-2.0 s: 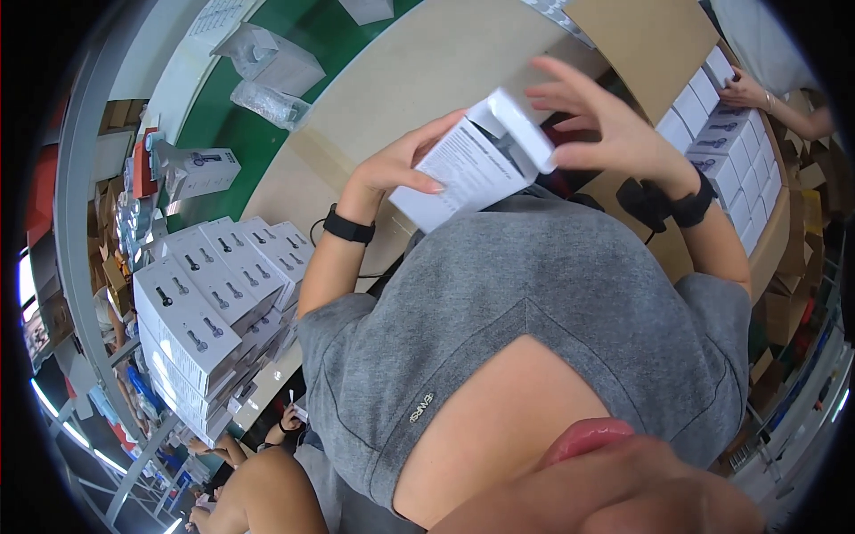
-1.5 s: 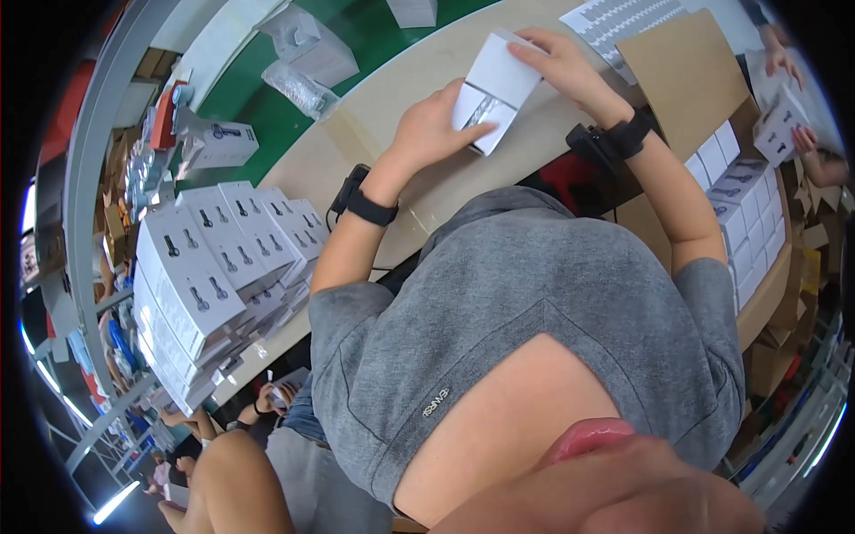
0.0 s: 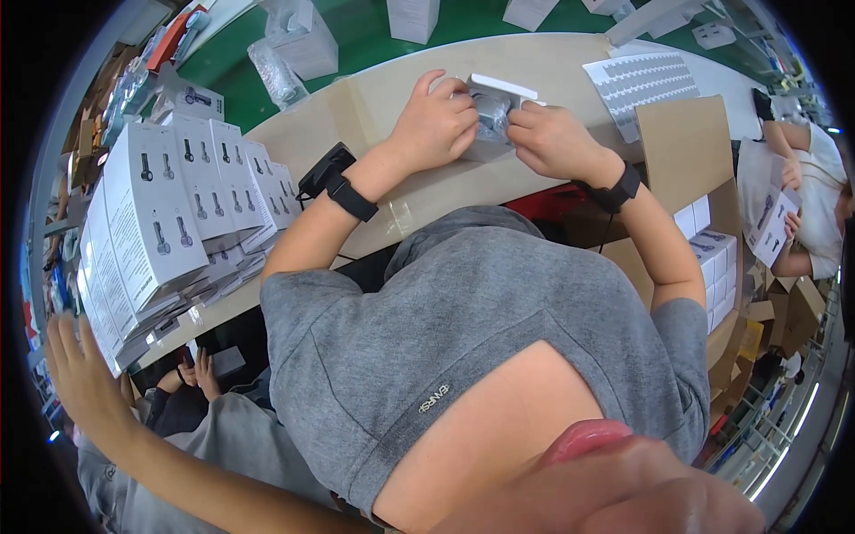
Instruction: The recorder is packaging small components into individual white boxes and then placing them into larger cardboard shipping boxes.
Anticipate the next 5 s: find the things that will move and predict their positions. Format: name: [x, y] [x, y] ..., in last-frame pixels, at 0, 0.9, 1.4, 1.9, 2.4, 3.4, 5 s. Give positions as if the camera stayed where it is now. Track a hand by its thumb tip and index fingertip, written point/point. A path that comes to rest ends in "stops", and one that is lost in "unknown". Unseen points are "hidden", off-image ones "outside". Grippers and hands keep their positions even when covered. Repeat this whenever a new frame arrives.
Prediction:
white product box with blue fan: [492, 117] [514, 118] [467, 133] [514, 38] outside [474, 4] [474, 4]
white product box with blue fan: hidden hidden hidden hidden [687, 276] [727, 250] [576, 164]
left hand: [477, 127]/[470, 120] [497, 133]/[489, 122] [570, 180]/[572, 161] [512, 70]/[468, 22] [429, 14]/[380, 4] [613, 191]/[655, 154] [587, 201]/[640, 163]
right hand: [526, 142]/[512, 131] [512, 131]/[514, 110] [580, 184]/[591, 152] [718, 152]/[721, 122] [694, 267]/[705, 256] [723, 289]/[776, 255] [634, 203]/[630, 164]

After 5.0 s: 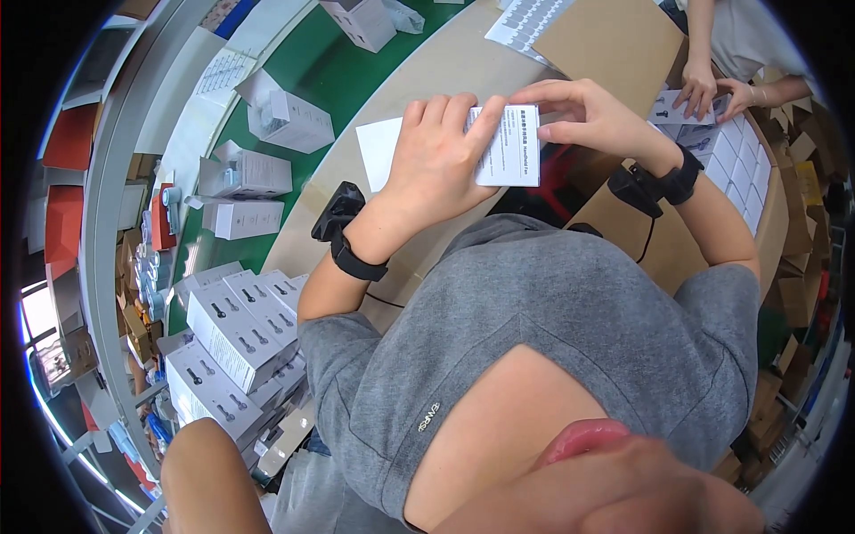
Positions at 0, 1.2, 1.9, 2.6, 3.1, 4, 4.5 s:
white product box with blue fan: [468, 147] [514, 207] [447, 158] [430, 184] [409, 194] [431, 157] [396, 155]
left hand: [503, 166]/[506, 100] [504, 246]/[488, 175] [426, 167]/[414, 161] [416, 190]/[408, 178] [406, 217]/[399, 210] [428, 172]/[422, 146] [379, 176]/[349, 144]
right hand: [544, 131]/[516, 103] [567, 182]/[572, 177] [469, 110]/[468, 89] [474, 206]/[459, 194] [451, 193]/[443, 193] [471, 148]/[467, 143] [454, 145]/[434, 128]

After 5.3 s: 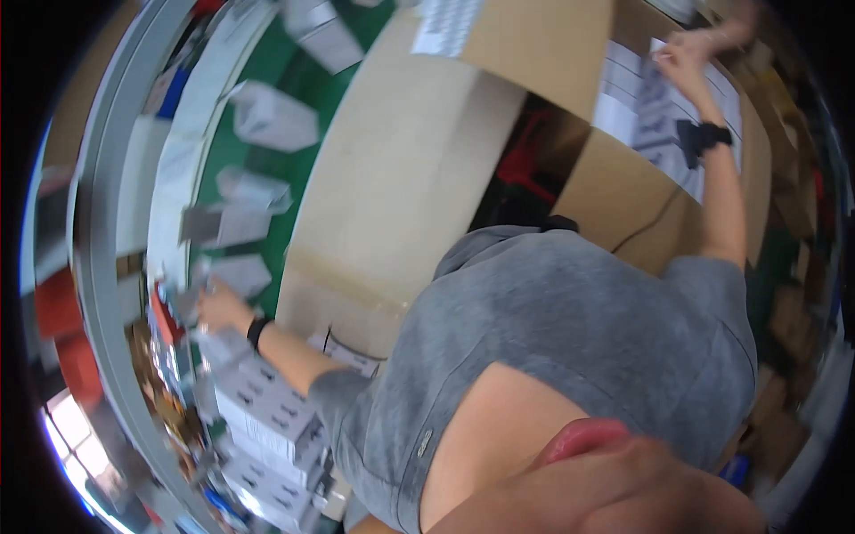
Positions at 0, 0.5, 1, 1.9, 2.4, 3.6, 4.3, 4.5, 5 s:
white product box with blue fan: hidden [615, 100] [638, 75] [480, 234] [425, 166] [421, 151] [424, 153] [414, 178] [335, 218]
left hand: [215, 283]/[207, 302] [293, 177]/[283, 168] [480, 174]/[461, 122] [472, 279]/[489, 191] [432, 227]/[390, 165] [399, 194]/[402, 187] [412, 176]/[399, 159] [399, 213]/[375, 183] [298, 247]/[265, 240]
right hand: [647, 54]/[646, 47] [615, 107]/[612, 73] [643, 86]/[643, 28] [555, 191]/[521, 161] [410, 144]/[403, 130] [430, 168]/[417, 162] [444, 161]/[446, 155] [443, 187]/[444, 175] [458, 147]/[420, 101]

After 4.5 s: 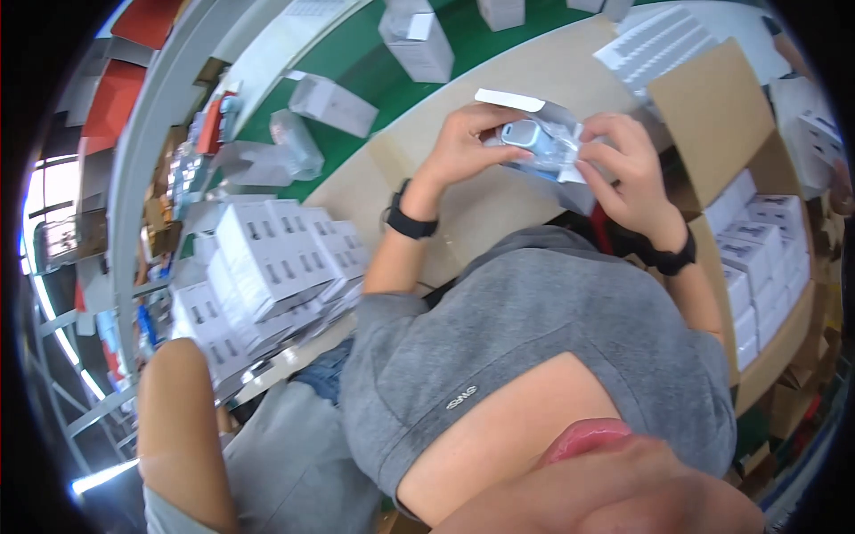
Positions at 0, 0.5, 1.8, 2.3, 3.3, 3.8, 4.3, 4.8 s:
white product box with blue fan: [541, 147] [450, 130] [346, 89] stops
white product box with blue fan: hidden hidden [755, 221] [766, 205] [713, 127] [660, 197] [641, 137] [579, 109]
left hand: [526, 160]/[523, 122] [422, 121]/[394, 95] [464, 93]/[463, 81] [622, 124]/[633, 108] [720, 157]/[720, 88] [656, 211]/[683, 171] [622, 170]/[622, 97] [559, 84]/[551, 85]
right hand: [587, 164]/[594, 155] [641, 140]/[632, 88] [758, 231]/[776, 207] [767, 212]/[783, 194] [766, 130]/[750, 101] [722, 203]/[721, 180] [682, 125]/[668, 95] [624, 77]/[623, 60]

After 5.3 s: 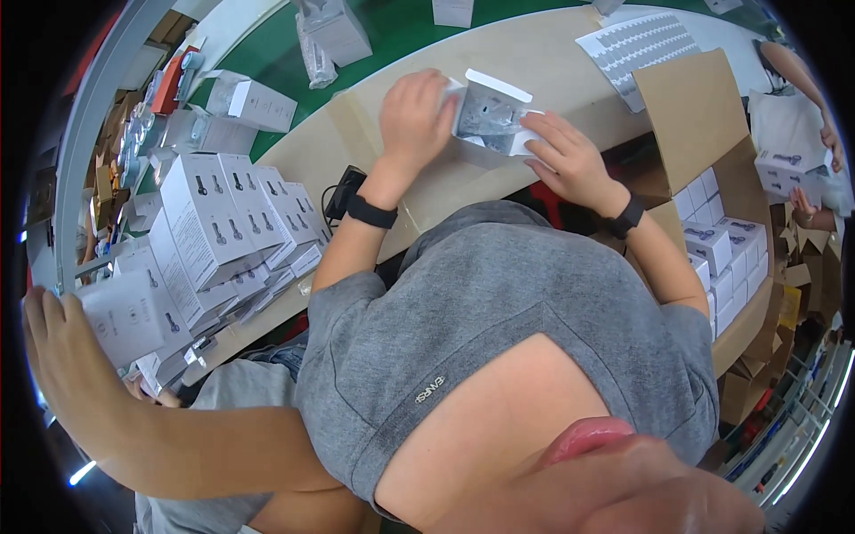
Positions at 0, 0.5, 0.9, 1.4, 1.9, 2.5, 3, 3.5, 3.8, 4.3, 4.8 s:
white product box with blue fan: [489, 117] [497, 120] [496, 114] [487, 119] [484, 12] outside stops
white product box with blue fan: [707, 246] [707, 246] [707, 246] [707, 246] [707, 246] [713, 237] [716, 232] [736, 218] [762, 184] [596, 188] [594, 173]
left hand: [461, 97]/[454, 96] [479, 126]/[490, 114] [495, 127]/[529, 100] [452, 135]/[396, 32] [410, 56]/[375, 15] [482, 114]/[479, 97] [620, 178]/[632, 165] [702, 212]/[721, 196] [747, 215]/[778, 164] [622, 196]/[633, 167] [612, 181]/[620, 170]
right hand: [535, 161]/[532, 144] [531, 152]/[528, 138] [521, 155]/[518, 139] [519, 193]/[533, 140] [487, 31]/outside [603, 106]/[571, 57] [706, 247]/[731, 222] [736, 217]/[753, 192] [789, 208]/[798, 181] [672, 224]/[678, 176] [665, 183]/[672, 167]

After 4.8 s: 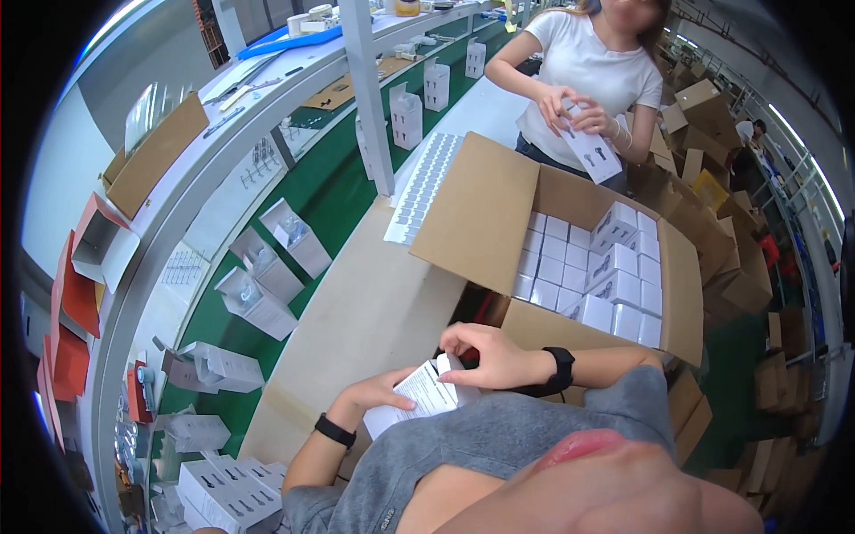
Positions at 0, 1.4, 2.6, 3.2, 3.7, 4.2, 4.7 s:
white product box with blue fan: [417, 398] [394, 310] [367, 300] [366, 294] [351, 298] [358, 290] [359, 308]
left hand: [416, 406]/[438, 374] [382, 326]/[349, 296] [357, 305]/[354, 290] [355, 299]/[352, 289] [354, 309]/[354, 304] [359, 292]/[356, 275] [360, 326]/[334, 277]
right hand: [447, 377]/[448, 355] [391, 277]/[396, 282] [381, 303]/[378, 295] [370, 276]/[374, 276] [376, 308]/[373, 300] [377, 296]/[371, 294] [391, 309]/[387, 302]

